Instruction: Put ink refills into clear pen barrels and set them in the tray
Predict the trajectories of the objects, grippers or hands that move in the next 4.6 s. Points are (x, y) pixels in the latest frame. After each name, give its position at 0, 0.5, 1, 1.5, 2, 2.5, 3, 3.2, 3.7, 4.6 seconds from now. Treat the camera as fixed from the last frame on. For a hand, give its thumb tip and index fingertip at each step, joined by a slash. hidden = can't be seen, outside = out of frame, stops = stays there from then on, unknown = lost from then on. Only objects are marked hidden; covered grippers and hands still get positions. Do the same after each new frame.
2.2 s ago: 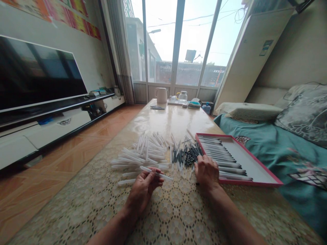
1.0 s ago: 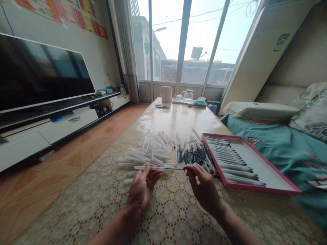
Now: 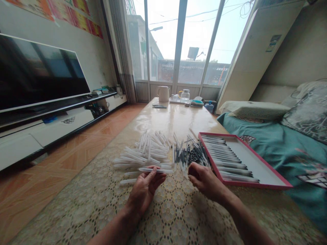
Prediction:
clear pen barrel: (156, 170) (157, 171) (158, 172) (158, 172) (159, 173) (159, 172) (159, 172) (159, 173) (159, 173) (164, 174)
left hand: (157, 170)/(156, 168) (159, 171)/(158, 169) (160, 171)/(159, 170) (160, 171)/(159, 170) (161, 171)/(160, 171) (161, 171)/(160, 171) (161, 171)/(160, 170) (161, 171)/(161, 171) (162, 172)/(161, 172) (168, 178)/(168, 172)
right hand: (192, 177)/(191, 179) (176, 175)/(176, 176) (176, 175)/(176, 176) (176, 175)/(177, 178) (177, 175)/(178, 185) (177, 175)/(177, 182) (177, 176)/(176, 181) (177, 175)/(177, 182) (176, 175)/(179, 187) (175, 178)/(172, 179)

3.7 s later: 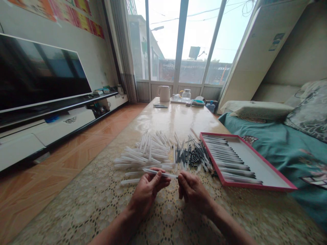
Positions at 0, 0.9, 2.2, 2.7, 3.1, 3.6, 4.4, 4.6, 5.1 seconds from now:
clear pen barrel: (160, 174) (165, 174) (182, 164) (177, 173) (172, 175) (169, 178) (188, 160) (205, 142) (241, 178)
left hand: (163, 173)/(162, 172) (169, 179)/(169, 172) (169, 185)/(173, 184) (156, 168)/(156, 169) (159, 169)/(159, 171) (162, 172)/(161, 175) (161, 171)/(159, 163) (160, 170)/(158, 164) (158, 170)/(157, 166)
right hand: (177, 175)/(181, 188) (176, 179)/(173, 180) (187, 171)/(185, 171) (185, 180)/(182, 180) (183, 181)/(180, 182) (177, 182)/(178, 186) (191, 165)/(188, 167) (213, 153)/(208, 149) (240, 166)/(234, 165)

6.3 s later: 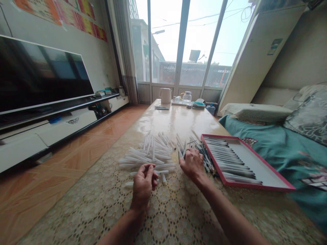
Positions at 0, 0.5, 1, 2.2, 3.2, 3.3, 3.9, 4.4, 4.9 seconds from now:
clear pen barrel: (157, 172) (164, 176) (159, 172) (155, 170) (160, 169) (161, 170) (162, 171) stops
thin black ink refill: hidden hidden (179, 150) (179, 177) hidden hidden hidden hidden hidden
left hand: (156, 165)/(155, 167) (169, 175)/(171, 175) (160, 168)/(160, 170) (157, 167)/(157, 168) (159, 171)/(160, 168) (160, 171)/(160, 168) (163, 171)/(163, 169) (164, 171)/(164, 169) (166, 171)/(166, 171)
right hand: (183, 158)/(184, 158) (180, 170)/(181, 175) (179, 153)/(181, 152) (184, 179)/(181, 181) (199, 167)/(198, 166) (198, 167)/(197, 167) (183, 175)/(183, 174) (183, 175)/(182, 173) (185, 171)/(185, 183)

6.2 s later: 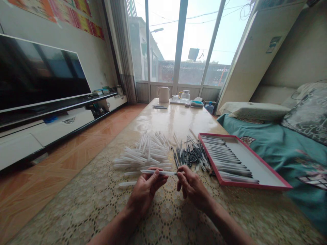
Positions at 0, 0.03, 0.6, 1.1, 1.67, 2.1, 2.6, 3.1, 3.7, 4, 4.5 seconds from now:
clear pen barrel: (158, 172) (158, 172) (158, 173) (159, 174) (159, 174) (177, 162) (178, 164) (176, 171) (170, 177) (168, 176) (169, 182)
left hand: (161, 172)/(160, 171) (160, 171)/(160, 171) (162, 172)/(161, 171) (162, 173)/(162, 172) (164, 174)/(165, 173) (157, 175)/(161, 171) (157, 183)/(163, 181) (153, 167)/(152, 166) (158, 169)/(156, 170) (160, 171)/(160, 173) (161, 175)/(161, 178)
right hand: (177, 174)/(177, 180) (176, 175)/(177, 178) (178, 174)/(179, 184) (177, 174)/(180, 186) (177, 174)/(175, 179) (183, 169)/(181, 169) (182, 172)/(181, 172) (182, 175)/(181, 177) (177, 180)/(178, 186) (176, 181)/(178, 185) (175, 184)/(178, 193)

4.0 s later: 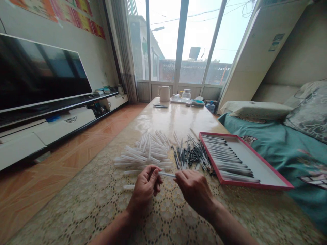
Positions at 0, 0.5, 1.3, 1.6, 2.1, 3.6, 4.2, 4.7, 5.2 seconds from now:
clear pen barrel: (168, 175) (169, 180) (240, 179) (237, 180) (241, 180) stops
clear pen barrel: (134, 187) (134, 187) (134, 187) (134, 187) (143, 188) (140, 167) (149, 171) (154, 170) (153, 172)
thin black ink refill: hidden hidden hidden hidden hidden (179, 169) (170, 173) hidden hidden
left hand: (160, 170)/(160, 172) (161, 174)/(161, 177) (156, 168)/(154, 163) (154, 167)/(154, 163) (150, 184)/(154, 183) (150, 168)/(147, 165) (157, 171)/(156, 170) (155, 172)/(153, 168) (158, 173)/(156, 170)
right hand: (176, 179)/(179, 183) (175, 183)/(178, 192) (247, 167)/(239, 167) (238, 166)/(234, 165) (194, 166)/(189, 165) (190, 172)/(186, 173) (183, 177)/(179, 176) (198, 164)/(195, 161) (188, 167)/(187, 166)

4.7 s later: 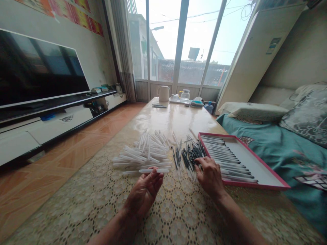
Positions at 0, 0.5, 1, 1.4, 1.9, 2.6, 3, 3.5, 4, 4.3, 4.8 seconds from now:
clear pen barrel: (154, 171) (154, 173) (156, 173) (157, 174) (156, 174) (157, 173) (157, 173) (157, 173) (158, 174) (158, 175) (178, 161)
small black pen end plug: hidden (187, 167) (176, 174) (175, 175) (175, 175) (175, 175) (175, 175) (175, 176) hidden hidden hidden
left hand: (155, 173)/(153, 169) (157, 174)/(155, 170) (160, 174)/(159, 171) (162, 174)/(160, 172) (162, 174)/(161, 173) (162, 174)/(162, 172) (163, 173)/(162, 173) (163, 174)/(161, 173) (164, 174)/(162, 173) (165, 175)/(164, 174) (155, 171)/(156, 168)
right hand: (197, 165)/(195, 162) (188, 168)/(187, 167) (177, 176)/(176, 176) (176, 177)/(175, 176) (176, 175)/(175, 179) (176, 175)/(176, 182) (175, 177)/(175, 181) (176, 176)/(176, 183) (176, 176)/(177, 185) (176, 177)/(176, 185) (182, 171)/(182, 176)

